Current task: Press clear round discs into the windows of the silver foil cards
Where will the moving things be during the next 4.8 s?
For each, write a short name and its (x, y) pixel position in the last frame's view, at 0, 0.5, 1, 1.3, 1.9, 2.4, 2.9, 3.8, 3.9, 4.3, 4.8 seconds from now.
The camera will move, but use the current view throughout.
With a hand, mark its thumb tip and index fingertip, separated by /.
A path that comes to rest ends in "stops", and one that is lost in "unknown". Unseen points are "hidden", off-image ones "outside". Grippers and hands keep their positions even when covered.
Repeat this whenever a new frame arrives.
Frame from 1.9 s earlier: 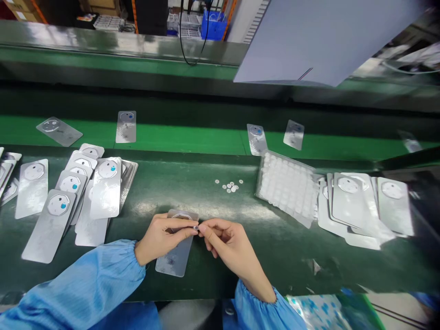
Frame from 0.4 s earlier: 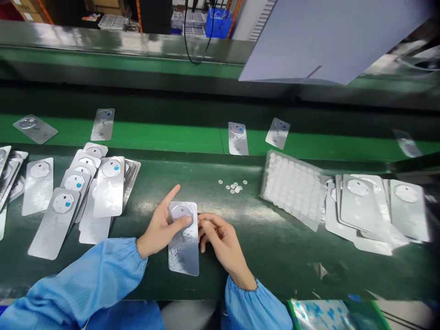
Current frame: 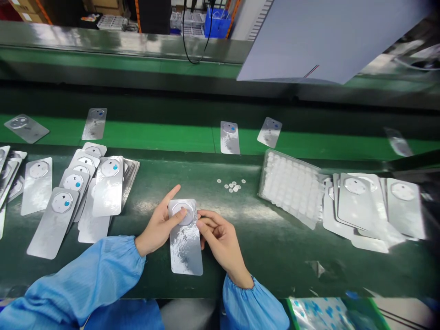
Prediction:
silver foil card: (185, 237) (181, 237) (184, 237) (186, 236) (190, 233) (190, 232) (190, 229) stops
left hand: (186, 209)/(177, 185) (186, 212)/(180, 187) (185, 212)/(181, 187) (187, 218)/(184, 191) (189, 222)/(185, 193) (190, 220)/(184, 191) (187, 218)/(179, 189) (185, 221)/(175, 191) (185, 221)/(177, 191) (185, 220)/(175, 191) (184, 219)/(173, 190)

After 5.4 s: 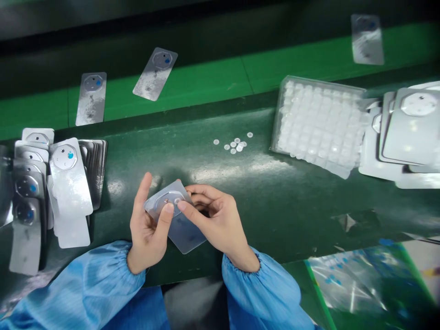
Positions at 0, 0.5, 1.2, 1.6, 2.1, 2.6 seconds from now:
silver foil card: (178, 216) (177, 217) (178, 220) (177, 225) (176, 224) (185, 240)
clear round disc: (177, 201) (177, 201) (177, 198) (177, 197) (191, 200) (190, 202)
left hand: (170, 208)/(144, 173) (169, 206)/(147, 173) (169, 202)/(152, 170) (172, 201)/(155, 168) (171, 198)/(154, 167) (191, 211)/(197, 199)
right hand: (177, 205)/(180, 194) (178, 203)/(179, 191) (192, 201)/(178, 201) (187, 203)/(175, 204) (197, 195)/(196, 206) (193, 202)/(192, 212)

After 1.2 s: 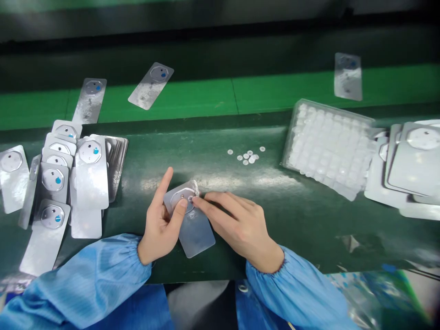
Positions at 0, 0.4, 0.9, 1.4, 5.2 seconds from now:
silver foil card: (191, 220) (188, 225) (188, 225) (197, 239) hidden
clear round disc: (191, 199) (190, 198) (205, 203) (205, 204) hidden
left hand: (185, 202)/(169, 170) (188, 201)/(172, 169) (188, 198)/(171, 167) (205, 212)/(211, 202) (106, 161)/(107, 130)
right hand: (206, 203)/(192, 202) (199, 205)/(187, 205) (212, 199)/(209, 209) (209, 204)/(205, 213) unknown

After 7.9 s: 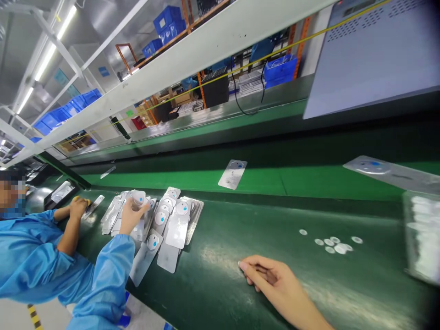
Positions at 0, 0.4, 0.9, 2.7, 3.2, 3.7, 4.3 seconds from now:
clear round disc: (240, 263) (280, 300) (276, 275) hidden hidden hidden hidden
silver foil card: (136, 211) (198, 248) (239, 277) (254, 260) (273, 275) (298, 294) (285, 292)
left hand: (150, 204)/(139, 201) (205, 226)/(199, 223) (257, 261)/(251, 267) (253, 260)/(259, 260) (154, 120)/(149, 96) (287, 271)/(279, 234) (287, 272)/(295, 273)
right hand: (237, 264)/(240, 278) (270, 297)/(301, 325) (283, 285)/(268, 272) unknown

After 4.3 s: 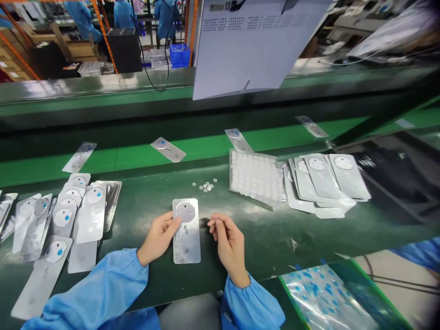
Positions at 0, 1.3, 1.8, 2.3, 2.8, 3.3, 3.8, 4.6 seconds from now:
silver foil card: (186, 231) hidden hidden hidden (296, 183) stops
silver foil card: (80, 157) (80, 157) (109, 175) (139, 195) (158, 235) (165, 242) stops
left hand: (185, 218)/(190, 216) (169, 225)/(173, 220) unknown

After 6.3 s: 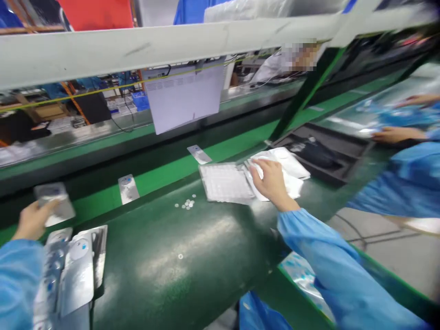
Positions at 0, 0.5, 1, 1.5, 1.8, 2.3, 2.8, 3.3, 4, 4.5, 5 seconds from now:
clear round disc: (180, 257) (180, 257) (180, 257) (180, 257) (180, 257) (180, 257) (184, 295) (179, 280) (172, 261) (171, 254) (168, 253)
silver foil card: (55, 203) (149, 257) (143, 261) (144, 267) (142, 267) (145, 259) (152, 253) (149, 260) (150, 266) (147, 264) (145, 263)
left hand: (82, 185)/(89, 194) (159, 239)/(160, 229) (164, 243)/(166, 250) (154, 243)/(165, 248) (152, 242)/(162, 247) (158, 243)/(166, 239) (164, 244)/(157, 226) (167, 251)/(171, 241) (180, 262)/(179, 258) (174, 259)/(175, 249) (170, 258)/(167, 245)
right hand: (246, 168)/(245, 167) (158, 262)/(166, 274) (168, 245)/(156, 243) (166, 249)/(158, 249) (166, 252)/(161, 257) (267, 196)/(269, 193) (192, 312)/(185, 298) (187, 261)/(187, 269) (172, 259)/(180, 266) (172, 256)/(178, 264) (170, 254)/(172, 261)

